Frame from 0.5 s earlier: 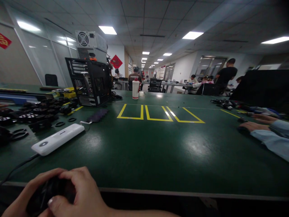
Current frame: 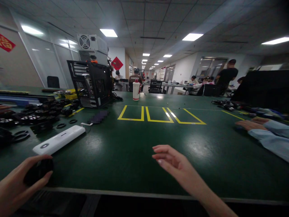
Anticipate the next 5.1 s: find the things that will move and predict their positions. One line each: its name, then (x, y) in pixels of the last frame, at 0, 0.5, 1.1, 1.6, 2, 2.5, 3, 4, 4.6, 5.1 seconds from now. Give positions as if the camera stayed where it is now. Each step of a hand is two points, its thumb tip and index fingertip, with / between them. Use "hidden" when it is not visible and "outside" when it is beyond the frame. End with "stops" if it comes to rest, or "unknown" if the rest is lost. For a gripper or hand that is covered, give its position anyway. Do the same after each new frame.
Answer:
black computer mouse: (63, 174) (71, 160) (153, 127) (152, 126) (151, 127) (153, 128) (153, 130) (150, 132) stops
right hand: (160, 160)/(155, 152) (195, 148)/(191, 145) (157, 127)/(154, 125) (157, 124)/(155, 125) (155, 126)/(155, 125) (156, 127)/(154, 124) (157, 129)/(155, 126) (155, 133)/(153, 128) (154, 131)/(153, 128) (155, 129)/(153, 127)

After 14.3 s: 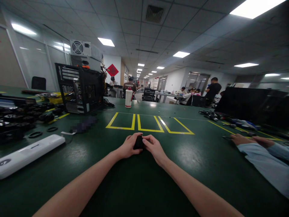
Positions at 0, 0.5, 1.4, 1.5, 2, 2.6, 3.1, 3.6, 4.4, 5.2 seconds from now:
right hand: (145, 140)/(143, 138) (144, 141)/(143, 140) (140, 145)/(139, 139) stops

